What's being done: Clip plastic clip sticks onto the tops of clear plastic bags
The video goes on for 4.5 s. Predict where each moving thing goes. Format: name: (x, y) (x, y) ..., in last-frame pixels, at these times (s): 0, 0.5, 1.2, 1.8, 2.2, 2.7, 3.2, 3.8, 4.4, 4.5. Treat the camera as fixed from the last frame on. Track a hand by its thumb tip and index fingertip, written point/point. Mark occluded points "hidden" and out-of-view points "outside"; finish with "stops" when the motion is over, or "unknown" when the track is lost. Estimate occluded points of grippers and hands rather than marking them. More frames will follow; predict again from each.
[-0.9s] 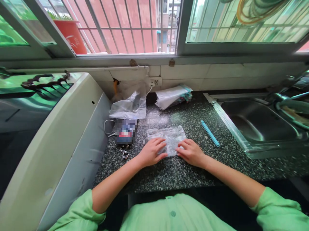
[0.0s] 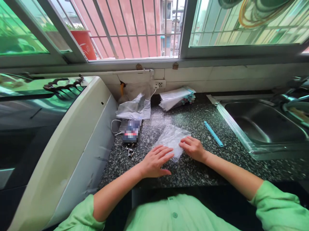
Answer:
clear plastic bag: (172, 140) (177, 148) (175, 135) (172, 139) (167, 142) (166, 142) (170, 150) (168, 147) (164, 146) (163, 146)
blue plastic clip stick: (213, 133) (213, 133) (213, 133) (213, 133) (213, 133) (213, 133) (213, 133) (212, 133) (207, 130) (201, 128)
left hand: (171, 173)/(173, 155) (167, 146)/(171, 147) (172, 142)/(174, 135) (177, 146)/(175, 137) (168, 131)/(168, 133) (167, 131)/(167, 133) (169, 132)/(170, 136) (169, 137)/(168, 138) (165, 136)/(165, 137) (164, 135)/(163, 136)
right hand: (182, 144)/(179, 146) (190, 147)/(187, 148) (183, 138)/(187, 135) (181, 135)/(182, 137) (175, 133)/(176, 131) (172, 139)/(173, 140) (175, 135)/(177, 139) (218, 138)/(222, 137) (211, 135)/(213, 137) (206, 133)/(207, 134)

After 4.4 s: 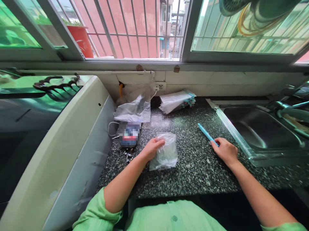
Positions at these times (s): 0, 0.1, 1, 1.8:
blue plastic clip stick: (208, 135) (203, 133) (166, 139) (169, 139)
left hand: (166, 141)/(166, 142) (166, 141)/(164, 141) (163, 142)/(163, 142) (158, 131)/(161, 139)
right hand: (211, 140)/(214, 142) (207, 138)/(208, 139) (177, 142)/(175, 141) (178, 141)/(175, 140)

